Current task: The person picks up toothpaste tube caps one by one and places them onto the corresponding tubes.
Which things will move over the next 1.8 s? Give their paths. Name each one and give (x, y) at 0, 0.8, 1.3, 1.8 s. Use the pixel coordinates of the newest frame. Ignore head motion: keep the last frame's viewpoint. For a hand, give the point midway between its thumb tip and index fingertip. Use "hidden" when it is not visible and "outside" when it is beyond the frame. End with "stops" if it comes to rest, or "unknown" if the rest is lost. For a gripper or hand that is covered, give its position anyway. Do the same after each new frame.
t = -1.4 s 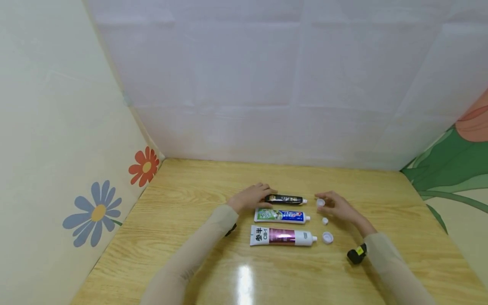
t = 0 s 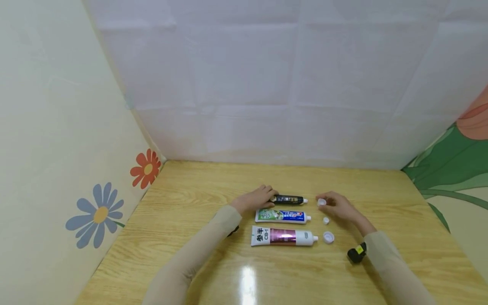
black toothpaste tube: (284, 199) (284, 196) (285, 191) (286, 187)
medium white toothpaste cap: (322, 202) (322, 197) (322, 192) (323, 188)
left hand: (269, 200) (269, 196) (268, 192) (268, 189)
right hand: (310, 202) (310, 196) (311, 191) (313, 186)

